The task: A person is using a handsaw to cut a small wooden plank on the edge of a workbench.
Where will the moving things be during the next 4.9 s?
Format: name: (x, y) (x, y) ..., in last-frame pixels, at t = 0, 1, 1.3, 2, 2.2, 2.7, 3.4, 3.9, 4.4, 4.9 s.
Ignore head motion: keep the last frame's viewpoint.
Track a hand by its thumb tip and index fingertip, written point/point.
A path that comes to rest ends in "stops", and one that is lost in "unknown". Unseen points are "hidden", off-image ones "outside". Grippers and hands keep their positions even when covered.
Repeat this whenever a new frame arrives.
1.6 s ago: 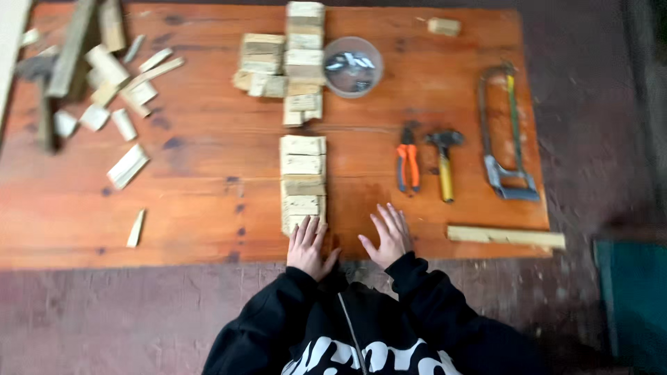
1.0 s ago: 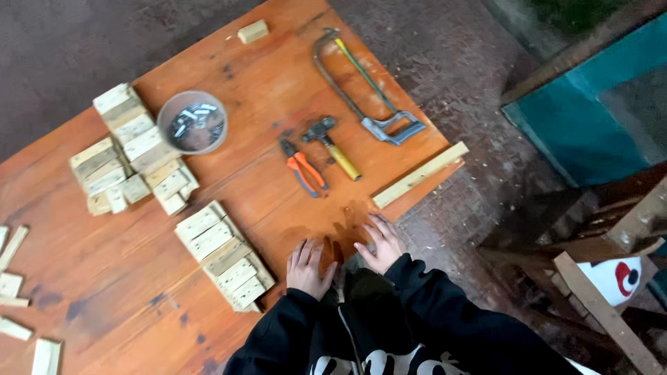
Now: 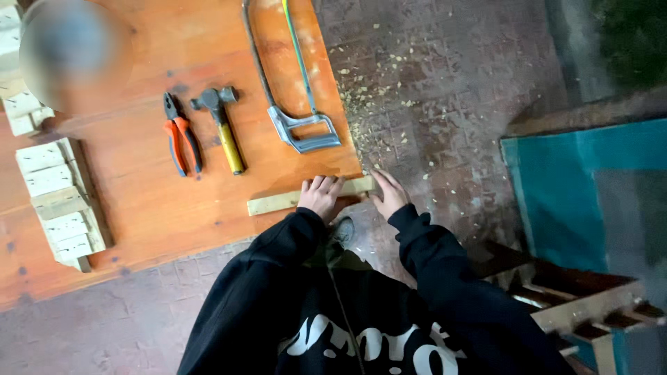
metal hacksaw with grey handle: (290, 75) (285, 71) (284, 67) (368, 57) (420, 115) (399, 155) (389, 152) (394, 157) (396, 153) (388, 154)
left hand: (347, 200)/(343, 177) (350, 161)/(342, 157) (357, 165)/(345, 156) (358, 160)/(351, 157) (367, 175)/(361, 156) (371, 177)/(363, 164) (364, 181)/(360, 166) (366, 175)/(358, 164) stops
right hand: (372, 195)/(370, 168) (312, 145)/(300, 134) (306, 158)/(298, 141) (386, 125)/(398, 126) (425, 175)/(431, 191) (407, 212)/(408, 221) (392, 215)/(392, 230) (399, 223)/(399, 229) (398, 221)/(399, 226) (393, 219)/(396, 230)

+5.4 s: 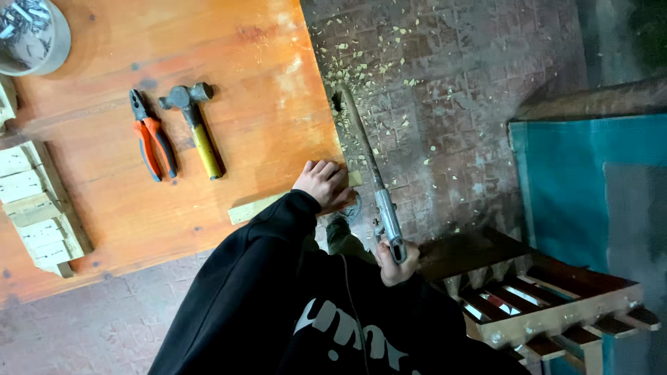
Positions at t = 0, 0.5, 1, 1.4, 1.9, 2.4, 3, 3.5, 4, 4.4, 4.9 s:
metal hacksaw with grey handle: (373, 173) (372, 168) (370, 171) (360, 135) (369, 152) (378, 175) (362, 137) (376, 156) (369, 145) (375, 163) (371, 156)
right hand: (378, 243)/(378, 256) (378, 238)/(380, 244) (379, 235)/(380, 245) (361, 199)/(366, 214) (372, 214)/(377, 221) (380, 239)/(382, 247) (362, 198)/(363, 201) (377, 219)/(384, 236) (374, 201)/(376, 213) (383, 222)/(384, 235) (376, 213)/(380, 225)

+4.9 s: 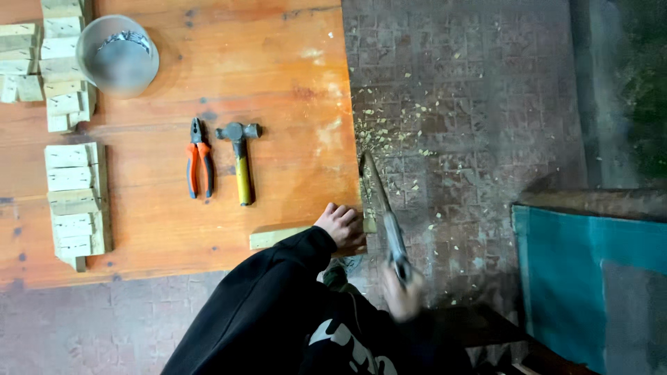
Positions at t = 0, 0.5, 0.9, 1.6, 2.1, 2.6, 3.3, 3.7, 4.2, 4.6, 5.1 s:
metal hacksaw with grey handle: (387, 213) (386, 205) (381, 201) (379, 202) (383, 198) (384, 214) (382, 200) (390, 228) (386, 208) (384, 213) (397, 228)
right hand: (383, 265)/(385, 277) (383, 255)/(382, 264) (377, 255)/(376, 263) (372, 257)/(375, 267) (379, 249)/(384, 254) (380, 266)/(379, 274) (375, 249)/(375, 258) (382, 279)/(382, 285) (379, 260)/(380, 265) (374, 278)/(372, 280) (394, 288)/(395, 298)

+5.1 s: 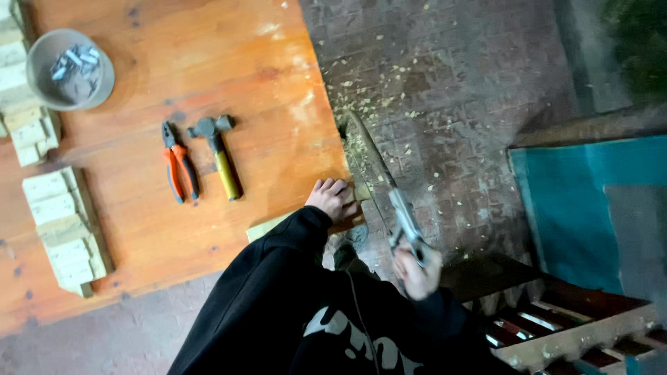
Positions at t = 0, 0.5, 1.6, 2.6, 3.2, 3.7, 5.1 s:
metal hacksaw with grey handle: (389, 187) (401, 187) (376, 170) (377, 173) (380, 176) (377, 168) (374, 170)
right hand: (396, 247)/(399, 256) (398, 256)/(402, 256) (385, 227)/(385, 226) (385, 235)/(385, 240) (387, 237)/(386, 240) (381, 222)/(382, 235) (381, 225)/(380, 233)

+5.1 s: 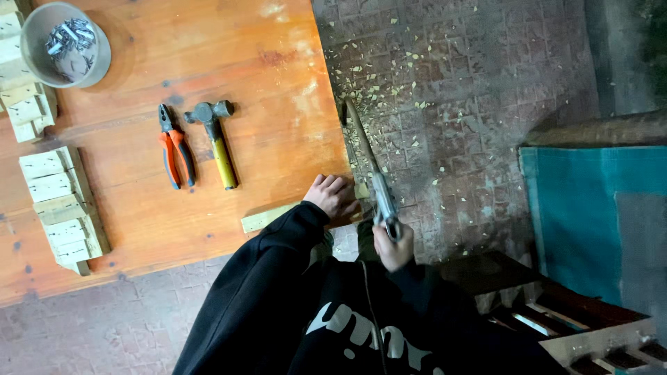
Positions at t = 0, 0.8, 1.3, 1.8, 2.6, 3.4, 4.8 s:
metal hacksaw with grey handle: (373, 171) (373, 166) (382, 184) (377, 172) (382, 180) (380, 179) (379, 174)
right hand: (377, 228)/(375, 237) (373, 220)/(374, 226) (382, 242)/(383, 252) (381, 233)/(381, 236) (383, 237)/(383, 250) (383, 238)/(385, 250) (386, 227)/(382, 231)

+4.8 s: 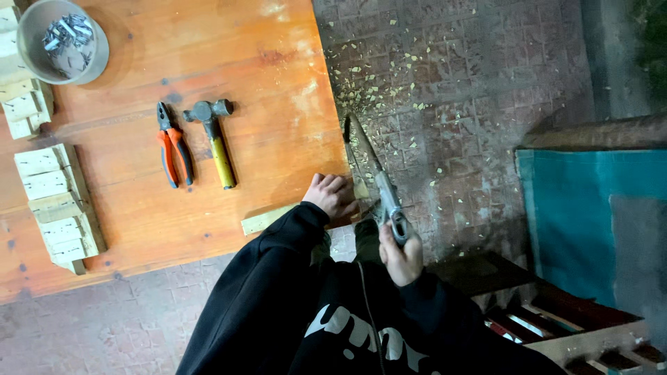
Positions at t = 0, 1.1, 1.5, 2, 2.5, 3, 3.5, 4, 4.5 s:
metal hacksaw with grey handle: (378, 175) (371, 163) (379, 172) (379, 173) (373, 159) (381, 189) (381, 184) (383, 192) (387, 188)
right hand: (385, 228)/(380, 232) (368, 212)/(370, 224) (374, 226)/(377, 236) (376, 224)/(377, 235) (366, 216)/(368, 222) (382, 247)/(390, 250) (378, 237)/(382, 253) (377, 253)/(378, 269) (381, 235)/(391, 247)

